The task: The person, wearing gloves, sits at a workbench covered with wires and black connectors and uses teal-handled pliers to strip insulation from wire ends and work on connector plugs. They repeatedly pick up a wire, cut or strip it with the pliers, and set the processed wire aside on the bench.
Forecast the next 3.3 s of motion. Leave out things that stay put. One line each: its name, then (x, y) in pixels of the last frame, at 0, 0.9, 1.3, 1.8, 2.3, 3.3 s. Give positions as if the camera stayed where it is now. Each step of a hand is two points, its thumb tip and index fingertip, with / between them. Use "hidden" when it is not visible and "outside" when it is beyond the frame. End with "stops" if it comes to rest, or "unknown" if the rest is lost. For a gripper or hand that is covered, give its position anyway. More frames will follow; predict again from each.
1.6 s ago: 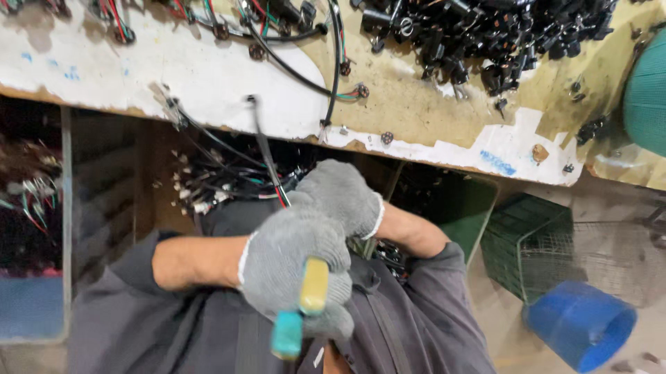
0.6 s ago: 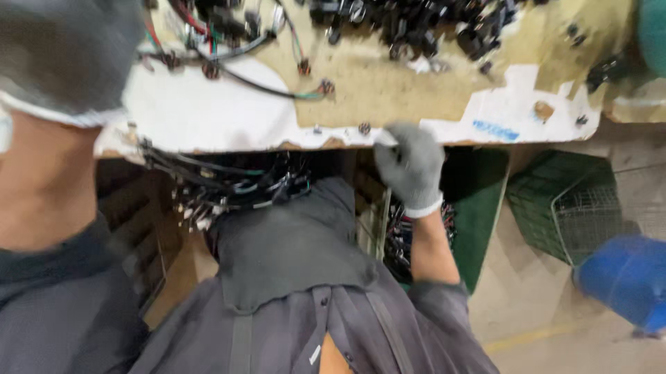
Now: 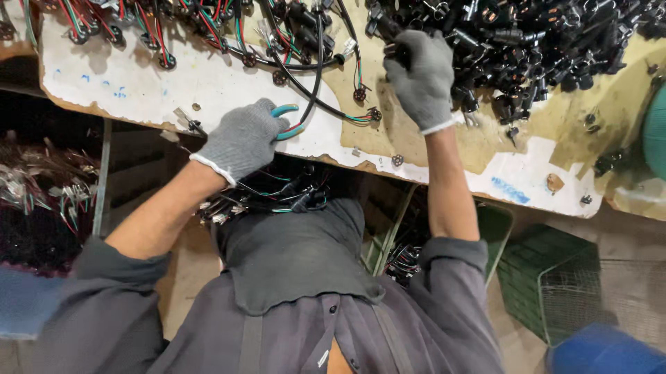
teal and yellow handled pliers: (281, 123) (308, 152) (275, 211) (394, 111) (362, 108) (258, 97)
black cable with red and green wires: (317, 73) (352, 118) (315, 137) (218, 149) (244, 159) hidden
black cable with red and green wires: (307, 93) (307, 93) (307, 93) (305, 93) (126, 9) (248, 54)
black cylindrical connector: (399, 52) (342, 187) hidden hidden hidden hidden
left hand: (272, 139)/(282, 129) (335, 175)/(342, 152) (321, 275)/(334, 241) (388, 112)/(383, 103) (149, 2)/outside (294, 109)/(289, 84)
right hand: (394, 55)/(403, 38) (315, 209)/(324, 154) (296, 217)/(313, 197) (291, 210)/(298, 202) (383, 151)/(397, 138) (339, 157)/(361, 141)

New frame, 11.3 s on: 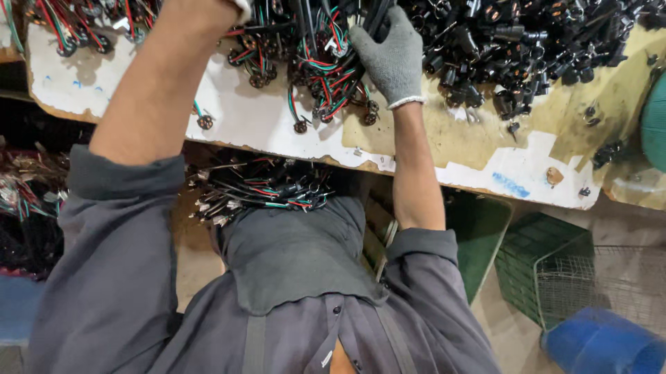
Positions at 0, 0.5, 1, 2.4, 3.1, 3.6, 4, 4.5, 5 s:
teal and yellow handled pliers: hidden (263, 53) hidden (280, 133) (286, 159) (304, 179) (293, 267) (357, 179) (288, 131)
bundle of black cables: (349, 57) (346, 77) stops
black cable with red and green wires: hidden hidden hidden (285, 74) (320, 107) (325, 112) (305, 141) (249, 153) hidden
right hand: (350, 22)/(372, 16) (507, 12)/(523, 3) (413, 44)/(442, 21) (324, 190)/(338, 183) (311, 212)/(323, 165) (309, 212)/(311, 191) (300, 221)/(300, 204) (300, 249)/(294, 220) (365, 89)/(379, 88)

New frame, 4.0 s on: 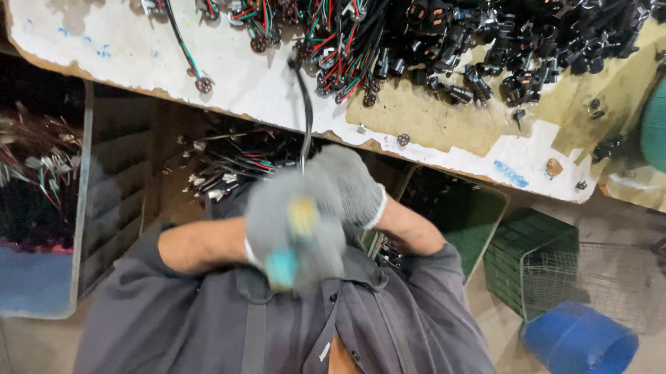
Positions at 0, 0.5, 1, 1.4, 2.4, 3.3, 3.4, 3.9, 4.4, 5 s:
teal and yellow handled pliers: (291, 241) (361, 154) (289, 105) (323, 119) (322, 129) (344, 291) (341, 118) (279, 106) (284, 89) (306, 124)
black cable with red and green wires: (308, 114) (249, 122) hidden hidden hidden hidden hidden hidden hidden hidden
black cable with red and green wires: hidden hidden (340, 82) (355, 77) (372, 82) (253, 155) (178, 139) hidden hidden hidden
black cable with red and green wires: hidden hidden hidden hidden hidden hidden hidden (346, 74) (346, 59) (368, 89)
black cylindrical connector: hidden hidden hidden (415, 84) (343, 160) hidden hidden hidden hidden hidden
black cylindrical connector: hidden hidden hidden hidden hidden hidden hidden hidden (372, 136) (339, 166)
left hand: (336, 272)/(357, 255) (363, 199)/(369, 174) (299, 117)/(294, 112) (315, 126)/(314, 123) (344, 159)/(356, 121) (336, 267)/(356, 254) (346, 161)/(353, 144) (292, 114)/(280, 108) (274, 105)/(283, 91) (328, 150)/(334, 126)
right hand: (298, 198)/(299, 180) (297, 226)/(292, 195) (372, 65)/(386, 65) (405, 88)/(426, 77) (313, 175)/(330, 140) (305, 216)/(304, 200) (305, 213)/(304, 188) (373, 82)/(382, 63) (344, 122)/(368, 117) (314, 184)/(331, 142)

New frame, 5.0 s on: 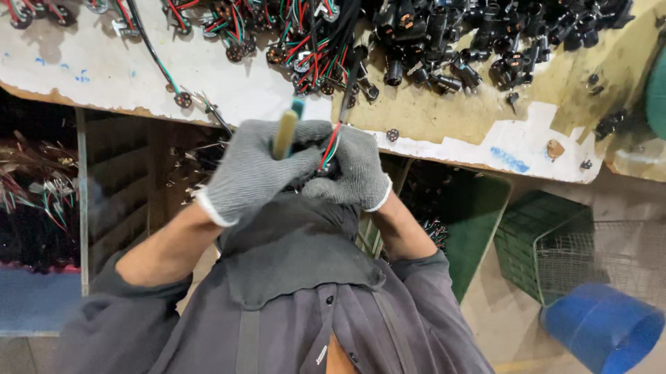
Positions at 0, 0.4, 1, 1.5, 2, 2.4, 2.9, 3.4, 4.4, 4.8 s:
teal and yellow handled pliers: (288, 130) (158, 124) (355, 301) (277, 55) (268, 105) (239, 98) (294, 142) (300, 277) (276, 110) (267, 104)
black cable with red and green wires: (349, 88) (336, 101) (262, 143) (257, 190) hidden hidden hidden hidden hidden hidden
black cable with red and green wires: hidden hidden hidden hidden (301, 49) (315, 49) (332, 83) (251, 128) (216, 113) (216, 113)
black cylindrical connector: (328, 168) (319, 179) hidden hidden hidden hidden hidden hidden hidden hidden
black cylindrical connector: hidden hidden hidden hidden hidden (386, 101) (334, 168) hidden hidden hidden
black cylindrical connector: hidden hidden hidden hidden hidden hidden hidden hidden (398, 74) (393, 146)
left hand: (313, 154)/(318, 129) (263, 154)/(252, 129) (341, 280)/(351, 262) (301, 69)/(288, 74) (266, 116)/(267, 107) (274, 115)/(274, 95) (324, 158)/(329, 133) (325, 285)/(339, 277) (272, 118)/(269, 113) (266, 123)/(276, 113)
right hand: (303, 189)/(318, 145) (303, 188)/(312, 163) (302, 226)/(305, 209) (299, 216)/(292, 200) (392, 67)/(385, 51) (353, 133)/(359, 96) (311, 198)/(313, 139) (295, 206)/(296, 184) (378, 86)/(405, 58) (358, 123)/(384, 124)

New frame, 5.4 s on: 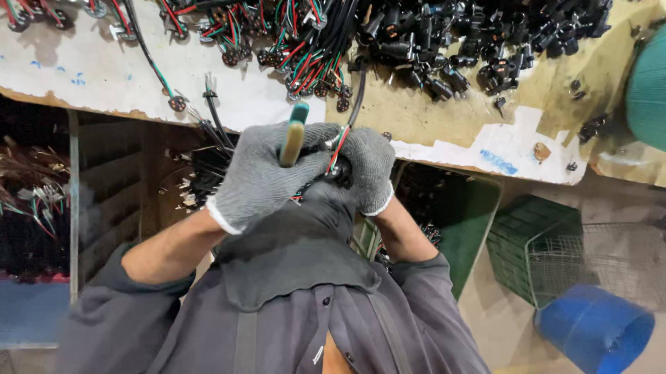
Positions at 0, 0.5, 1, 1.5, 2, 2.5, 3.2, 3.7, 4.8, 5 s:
teal and yellow handled pliers: (295, 135) (212, 115) (316, 106) (264, 109) (225, 88) (275, 123) (293, 134) (300, 137) (289, 112) (292, 107)
black cable with red and green wires: (357, 99) (334, 94) (165, 163) hidden hidden hidden hidden hidden hidden hidden
black cable with red and green wires: hidden hidden hidden (303, 59) (303, 61) (328, 76) (320, 86) (321, 86) (253, 203) (253, 203)
black cylindrical connector: hidden hidden hidden hidden (344, 152) (321, 159) (332, 169) (330, 174) (304, 183) (304, 183)
left hand: (323, 161)/(326, 134) (291, 160)/(287, 136) (332, 144)/(326, 124) (272, 115)/(268, 108) (269, 108)/(269, 86) (303, 144)/(305, 133) (316, 164)/(314, 162) (319, 165)/(312, 148) (283, 131)/(277, 129) (284, 122)/(280, 115)
right hand: (315, 182)/(332, 146) (298, 188)/(310, 162) (292, 203)/(290, 185) (387, 55)/(396, 39) (335, 121)/(357, 120) (297, 175)/(312, 148) (311, 199)/(334, 158) (311, 203)/(318, 156) (359, 39)/(381, 11) (384, 42)/(396, 26)

